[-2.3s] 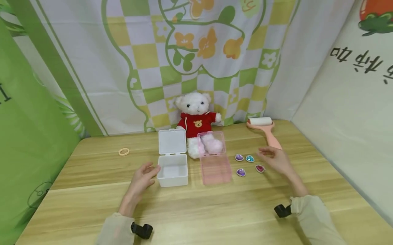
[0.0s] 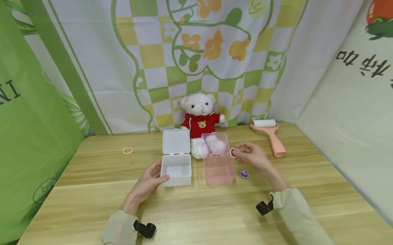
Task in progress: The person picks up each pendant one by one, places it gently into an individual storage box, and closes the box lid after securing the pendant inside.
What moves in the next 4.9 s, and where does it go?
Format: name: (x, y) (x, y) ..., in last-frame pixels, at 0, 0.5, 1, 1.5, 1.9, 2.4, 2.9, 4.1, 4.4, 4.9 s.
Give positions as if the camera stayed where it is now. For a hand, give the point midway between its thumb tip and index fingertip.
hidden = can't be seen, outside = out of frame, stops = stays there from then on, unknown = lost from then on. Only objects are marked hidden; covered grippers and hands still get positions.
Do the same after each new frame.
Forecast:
red gem pendant: (235, 153) (207, 150) (185, 156) (170, 164) (168, 167) (168, 175) hidden hidden hidden hidden
right hand: (237, 150) (209, 148) (186, 152) (171, 161) (170, 166) (173, 171) (173, 172) (172, 167) (180, 158) (207, 147)

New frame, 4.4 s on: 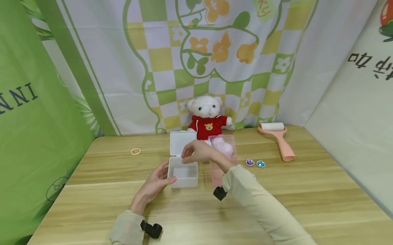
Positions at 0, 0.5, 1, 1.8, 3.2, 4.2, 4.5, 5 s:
turquoise gem pendant: (260, 164) (260, 164) (260, 164) (260, 164) (261, 165) (252, 155) (246, 153) (234, 152)
right hand: (186, 160) (214, 149) (235, 151) (263, 155) (261, 162) (254, 151) (248, 149) (236, 148)

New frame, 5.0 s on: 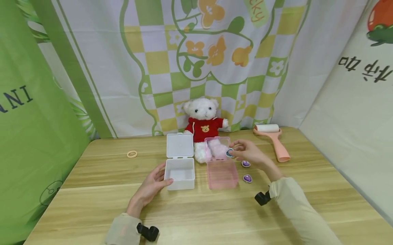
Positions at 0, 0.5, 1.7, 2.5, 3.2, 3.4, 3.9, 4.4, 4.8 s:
turquoise gem pendant: (230, 153) (213, 156) (180, 167) (183, 175) stops
left hand: (173, 170) (173, 171) (173, 171) (174, 170) (174, 170) (174, 170) (171, 168) (197, 160) (217, 170)
right hand: (232, 150) (214, 153) (180, 165) (183, 172) (183, 171) (182, 169) (181, 163) (219, 143) (247, 154)

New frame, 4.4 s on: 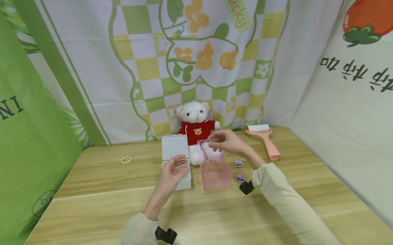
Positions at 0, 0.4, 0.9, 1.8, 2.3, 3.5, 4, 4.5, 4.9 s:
purple gem pendant: (239, 163) (239, 163) (239, 163) (239, 163) (238, 164) (241, 163) (236, 156) (221, 155) (209, 161)
left hand: (190, 162) (210, 171) (213, 171) (208, 172) stops
right hand: (211, 144) (239, 154) (246, 158) (242, 158) (238, 161) (242, 159) (237, 152) (222, 151) (210, 157)

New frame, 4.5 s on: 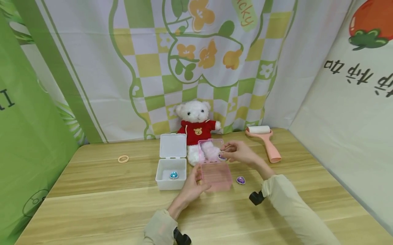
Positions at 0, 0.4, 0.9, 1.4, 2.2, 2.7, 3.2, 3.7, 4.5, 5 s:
purple gem pendant: (222, 157) (210, 162) (209, 171) (210, 176) stops
right hand: (223, 152) (211, 159) (209, 167) (210, 173) (210, 175) (214, 166) (233, 158) (242, 169) (243, 179) (242, 177)

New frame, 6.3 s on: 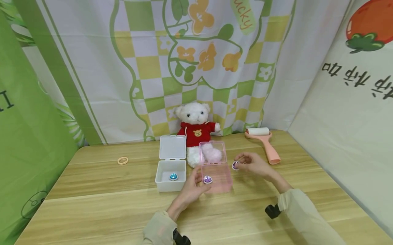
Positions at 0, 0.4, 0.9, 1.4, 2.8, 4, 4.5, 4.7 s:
purple gem pendant: (236, 165) (231, 161) (220, 162) (215, 168) (217, 179) (216, 179) (216, 179) hidden
left hand: (208, 173) (209, 173) (209, 173) (209, 172) (209, 173) (163, 167) (167, 172) (166, 171)
right hand: (237, 162) (233, 159) (222, 160) (216, 168) (219, 174) (192, 152) (189, 149) (188, 148)

